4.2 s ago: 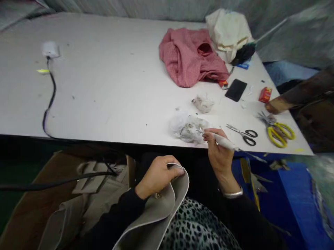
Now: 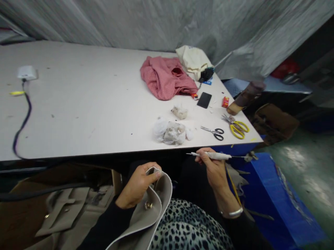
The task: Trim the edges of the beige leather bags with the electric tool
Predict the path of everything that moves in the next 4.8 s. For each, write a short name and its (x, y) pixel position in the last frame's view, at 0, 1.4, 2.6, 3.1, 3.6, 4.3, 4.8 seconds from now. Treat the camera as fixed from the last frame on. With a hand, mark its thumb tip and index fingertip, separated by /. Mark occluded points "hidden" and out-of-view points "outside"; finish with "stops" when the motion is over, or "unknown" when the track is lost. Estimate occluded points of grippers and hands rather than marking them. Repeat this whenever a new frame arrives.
beige leather bag: (148, 215) (157, 197) hidden hidden hidden (149, 206) (145, 249)
white wrapped pen-like tool: (216, 156) (236, 144) (212, 121) (211, 121) (211, 121) (258, 149) (207, 194)
right hand: (200, 151)/(197, 154) (229, 150)/(239, 126) (211, 122)/(206, 126) (211, 122)/(205, 127) (212, 119)/(206, 120) (251, 143)/(254, 128) (193, 183)/(186, 171)

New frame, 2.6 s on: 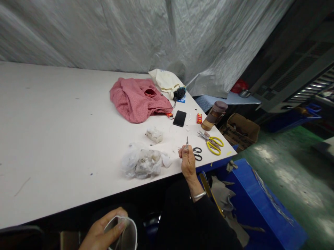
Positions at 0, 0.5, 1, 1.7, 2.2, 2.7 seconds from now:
white wrapped pen-like tool: (187, 147) (187, 146) (186, 146) (232, 187) outside outside
right hand: (186, 148)/(182, 152) (185, 148)/(181, 152) (187, 144)/(181, 145) (223, 181)/(223, 160) outside/(156, 236) outside

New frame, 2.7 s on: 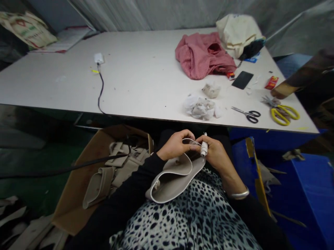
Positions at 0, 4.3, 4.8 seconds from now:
beige leather bag: (176, 175) (171, 167) (163, 168)
white wrapped pen-like tool: (204, 147) (219, 147) (227, 148)
left hand: (199, 147)/(196, 141) (119, 158)/(124, 172) unknown
right hand: (192, 145)/(195, 145) (203, 146)/(203, 137) (202, 145)/(207, 140)

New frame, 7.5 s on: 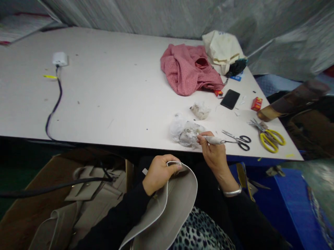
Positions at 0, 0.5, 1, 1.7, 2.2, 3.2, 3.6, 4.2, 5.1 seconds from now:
beige leather bag: (166, 207) (167, 211) (169, 216) (168, 210) (169, 210) (167, 218) (167, 219) (165, 224) outside
white wrapped pen-like tool: (212, 140) (223, 160) (216, 157) (226, 148) (210, 137) (214, 156) (213, 171) (238, 217) (193, 199)
left hand: (182, 166)/(182, 166) (186, 168)/(185, 169) (188, 172)/(189, 174) (182, 166)/(183, 168) (182, 166)/(181, 168) (186, 172)/(185, 172) (183, 171)/(183, 172) (182, 173)/(181, 173) (188, 188)/(189, 193)
right hand: (200, 136)/(198, 137) (204, 157)/(199, 162) (199, 158)/(197, 167) (213, 139)/(209, 141) (196, 135)/(196, 137) (196, 158)/(195, 165) (193, 168)/(193, 174) (209, 196)/(199, 190) (181, 192)/(187, 187)

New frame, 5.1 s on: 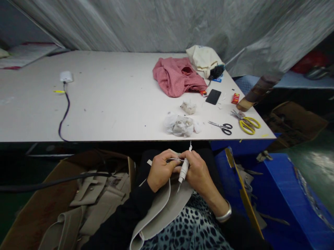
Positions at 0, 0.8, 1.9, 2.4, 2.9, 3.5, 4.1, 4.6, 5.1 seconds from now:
beige leather bag: (163, 205) (161, 196) (145, 191) (150, 199) (155, 187) (158, 183) (151, 185) (134, 207) (156, 171)
white wrapped pen-like tool: (184, 169) (191, 173) (160, 147) (136, 181) (169, 173) (192, 182) (190, 176) (174, 167) (195, 153)
left hand: (179, 160)/(180, 163) (145, 158)/(150, 162) (108, 180)/(115, 146) (129, 193)/(136, 170) (130, 181)/(131, 170) (128, 182)/(130, 170) (94, 186)/(117, 167) (164, 168)/(171, 156) (167, 147)/(168, 149)
right hand: (175, 164)/(179, 161) (176, 168)/(179, 166) (140, 144)/(150, 145) (120, 184)/(120, 186) (153, 169)/(152, 161) (178, 181)/(186, 175) (175, 172)/(177, 171) (163, 158)/(162, 160) (187, 141)/(184, 141)

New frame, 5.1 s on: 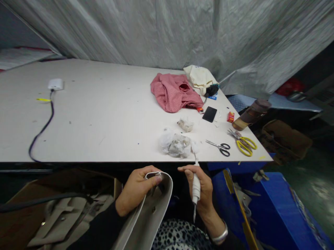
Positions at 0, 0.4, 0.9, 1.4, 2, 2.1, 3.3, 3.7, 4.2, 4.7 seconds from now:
beige leather bag: (148, 212) (155, 186) (155, 176) (157, 173) (156, 174) stops
white wrapped pen-like tool: (196, 186) (200, 151) (204, 153) (197, 158) (193, 155) (193, 155) (193, 155) (196, 153) (196, 150) (198, 149)
small white glue bottle: (195, 147) (196, 149) (198, 147) (191, 149) (188, 147) (188, 147) (188, 147) (189, 147) (190, 146) (192, 147)
left hand: (163, 177)/(164, 178) (164, 164)/(160, 171) (160, 156)/(156, 162) stops
right hand: (187, 170)/(182, 169) (195, 146)/(198, 143) (197, 147)/(199, 144) (189, 151)/(192, 147) (188, 151)/(189, 145) (188, 151)/(188, 145) (188, 148)/(189, 146) (190, 147)/(191, 146) (193, 144)/(194, 144) (195, 144)/(197, 144)

